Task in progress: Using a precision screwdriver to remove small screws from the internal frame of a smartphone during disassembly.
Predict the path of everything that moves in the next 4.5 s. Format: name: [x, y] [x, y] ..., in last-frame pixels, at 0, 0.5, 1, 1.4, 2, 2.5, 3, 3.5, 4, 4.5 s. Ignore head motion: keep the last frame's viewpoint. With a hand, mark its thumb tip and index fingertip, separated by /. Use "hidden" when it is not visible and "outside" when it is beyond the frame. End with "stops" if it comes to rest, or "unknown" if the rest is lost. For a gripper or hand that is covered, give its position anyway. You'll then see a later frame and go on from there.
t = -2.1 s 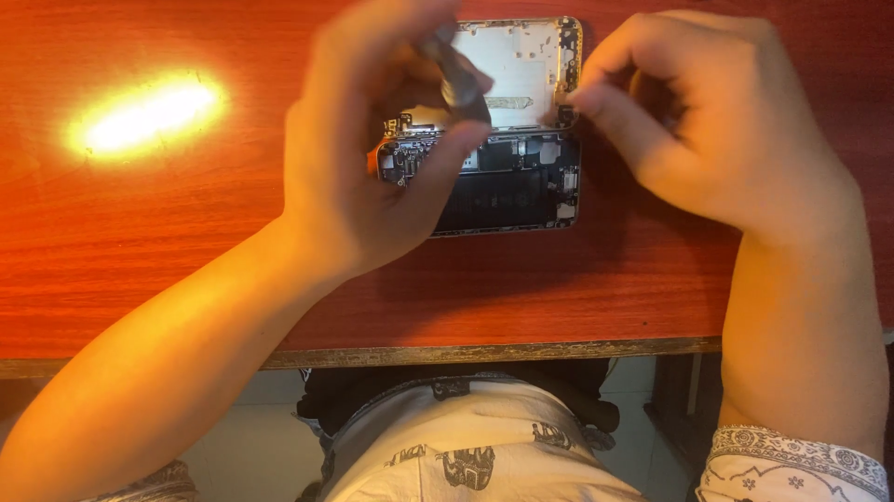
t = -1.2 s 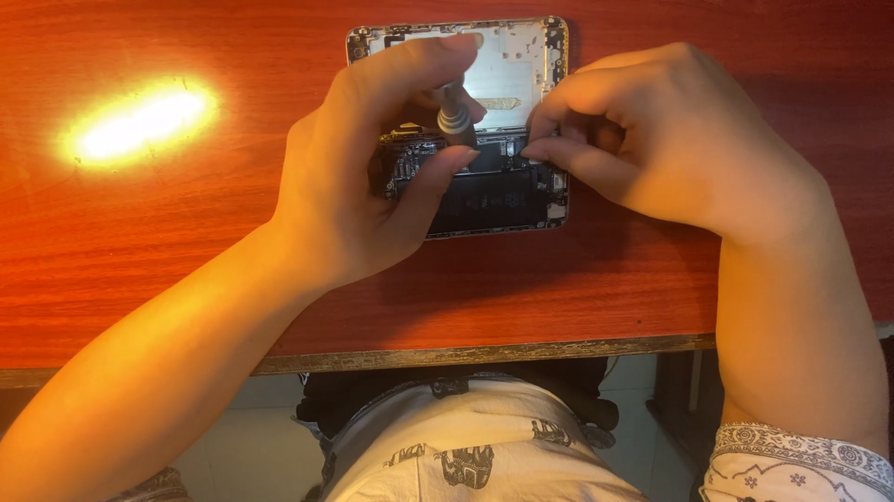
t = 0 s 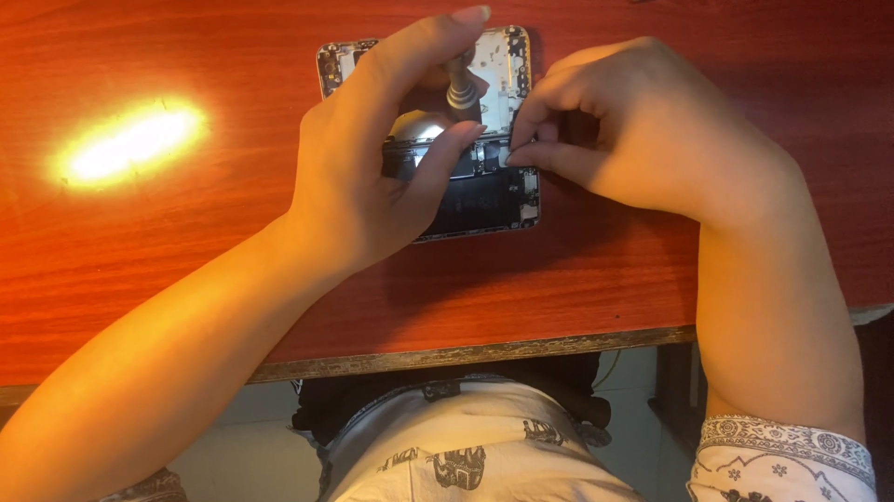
metal precision screwdriver: [462, 95] [471, 111] [481, 130] [467, 107] [450, 102] [486, 119] [496, 124] [516, 139] [539, 156] [475, 106]
left hand: [467, 124]/[468, 30] [416, 176]/[514, 127] [476, 140]/[508, 82] [458, 132]/[469, 47] [458, 136]/[410, 38] [490, 139]/[490, 57] [494, 140]/[510, 70] [431, 187]/[558, 167] [502, 157]/[552, 121] [482, 129]/[457, 40]
right hand: [522, 160]/[526, 156] [515, 158]/[551, 154] [521, 149]/[524, 149] [510, 154]/[515, 153] [492, 146]/[505, 150] [524, 128]/[551, 129] [524, 149]/[540, 149] [533, 154]/[541, 153] [529, 136]/[585, 147] [505, 165]/[524, 162]

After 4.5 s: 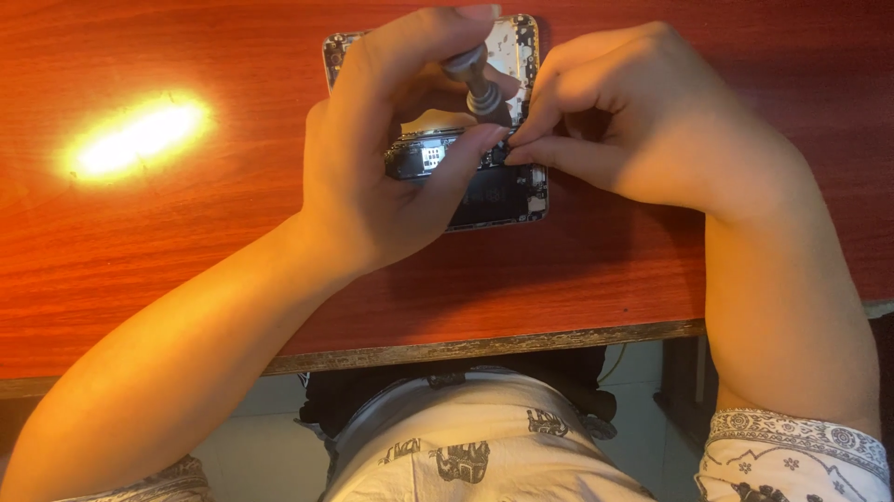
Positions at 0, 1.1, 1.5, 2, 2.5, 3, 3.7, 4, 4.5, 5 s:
metal precision screwdriver: [482, 98] [446, 88] [527, 133] [537, 138] hidden hidden [503, 94] [474, 83] [537, 149] [545, 152]
left hand: [489, 121]/[465, 30] [464, 120]/[386, 17] [515, 152]/[537, 83] [534, 148]/[557, 96] [465, 189]/[620, 159] [551, 153]/[596, 128] [506, 128]/[472, 29] [485, 118]/[422, 17] [524, 164]/[557, 101] [533, 166]/[572, 111]
right hand: [511, 159]/[530, 155] [514, 126]/[518, 129] [563, 110]/[572, 112] [557, 132]/[594, 137] [594, 153]/[573, 145] [553, 133]/[575, 134] [532, 151]/[561, 145] [537, 122]/[553, 123] [568, 110]/[565, 115] [567, 133]/[617, 141]

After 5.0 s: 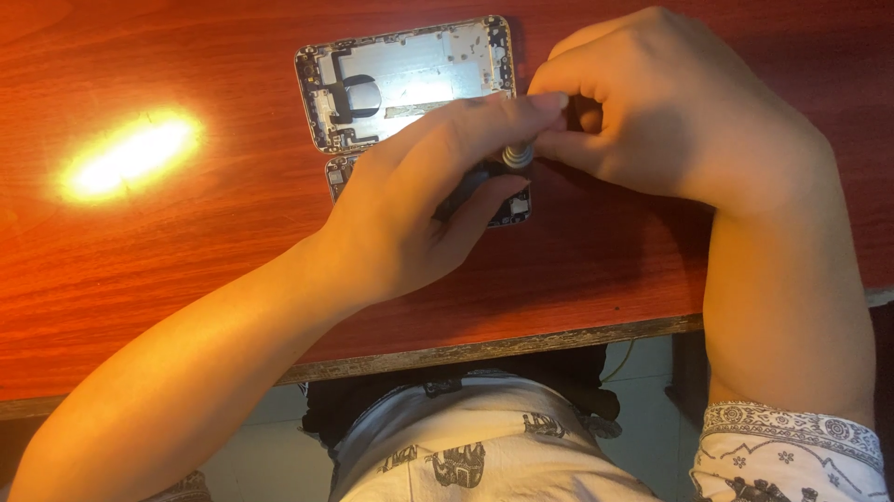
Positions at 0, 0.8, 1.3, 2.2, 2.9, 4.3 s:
metal precision screwdriver: [517, 155] [540, 177] [476, 120] [416, 91] [403, 95] [530, 227]
left hand: [508, 169]/[539, 112] [485, 170]/[591, 183] [480, 145]/[457, 57] [445, 123]/[341, 22] [437, 130]/[324, 50] [530, 243]/[580, 249]
right hand: [546, 132]/[596, 138] [533, 157]/[563, 149] [522, 137]/[538, 136] [500, 138]/[516, 130] [496, 124]/[505, 119] [526, 153]/[554, 155]

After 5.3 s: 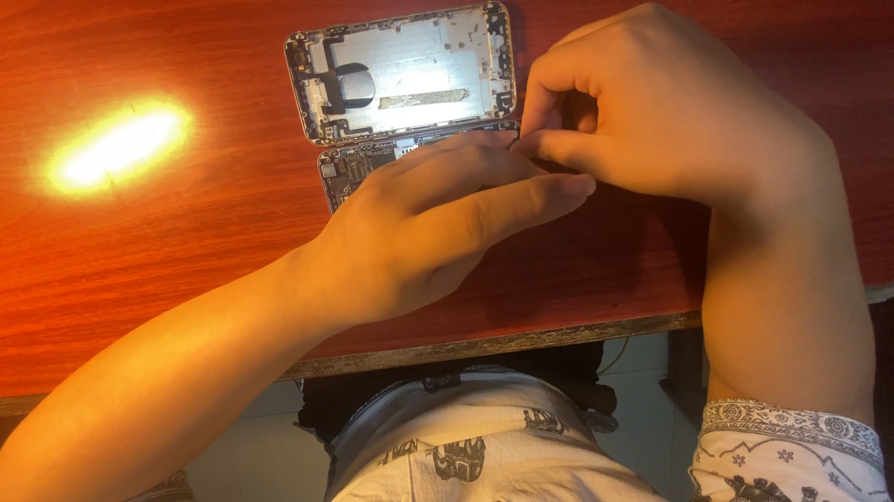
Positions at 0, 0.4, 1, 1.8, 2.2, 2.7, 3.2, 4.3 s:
metal precision screwdriver: [488, 160] [471, 134] [428, 95] [520, 190] [520, 221] [522, 213] hidden [388, 98]
left hand: [532, 199]/[568, 176] [472, 156]/[455, 67] [451, 139]/[360, 32] [521, 198]/[556, 147] [459, 210]/[562, 239] [499, 196]/[579, 227] [522, 204]/[555, 188] [406, 127]/[291, 29]
right hand: [554, 148]/[550, 155] [528, 132]/[542, 139] [490, 150]/[518, 151] [550, 147]/[552, 153] [529, 144]/[550, 143] [558, 146]/[553, 147] [531, 147]/[545, 153] [513, 137]/[517, 136]

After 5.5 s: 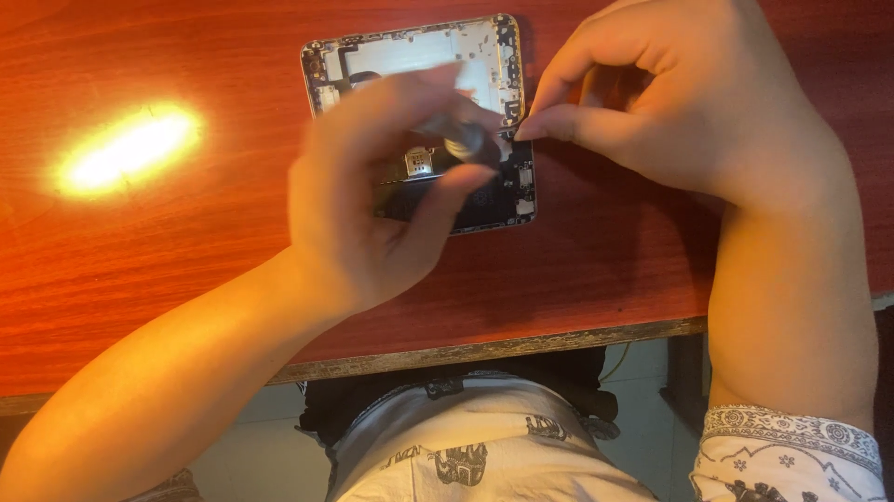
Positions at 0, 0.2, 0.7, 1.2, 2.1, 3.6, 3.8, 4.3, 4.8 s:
metal precision screwdriver: [465, 141] [499, 149] [504, 144] [523, 191] [541, 155] [458, 130] [459, 136] [517, 194] [529, 200]
left hand: [475, 169]/[443, 78] [494, 165]/[507, 98] [493, 164]/[514, 93] [452, 193]/[566, 203] [513, 148]/[581, 149] [461, 155]/[397, 81] [457, 161]/[398, 89] [518, 198]/[537, 149] [524, 205]/[563, 156]
right hand: [519, 131]/[552, 116] [537, 115]/[547, 124] [537, 142]/[551, 145] [548, 155]/[559, 155] [534, 152]/[567, 155] [505, 167]/[521, 156] [510, 175]/[521, 154] [539, 130]/[572, 122] [550, 152]/[562, 159]

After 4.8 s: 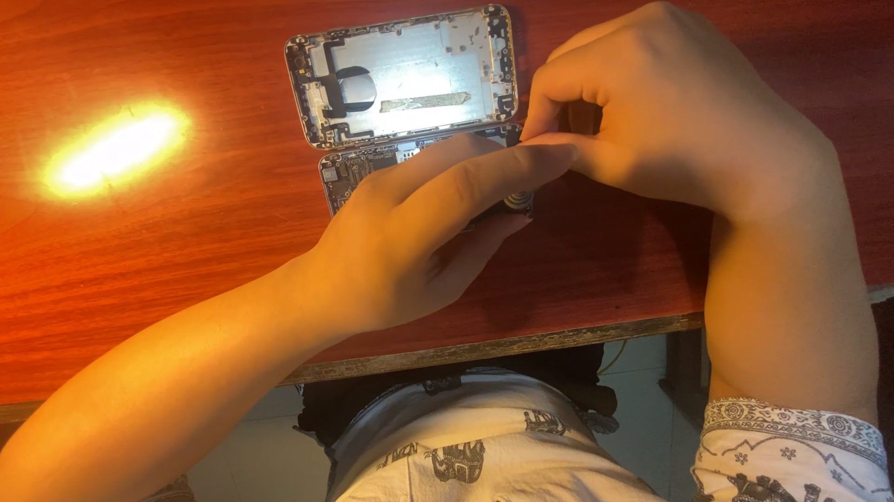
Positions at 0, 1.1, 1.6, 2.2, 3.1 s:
metal precision screwdriver: [517, 199] [528, 236] [521, 223] [512, 207] [494, 187]
left hand: [513, 204]/[549, 155] [522, 241]/[578, 249] [496, 212]/[561, 216] [513, 212]/[542, 163] [495, 194]/[516, 148]
right hand: [540, 149]/[551, 156] [520, 149]/[554, 154] [519, 150]/[548, 152] [524, 159]/[549, 160] [516, 148]/[547, 154]

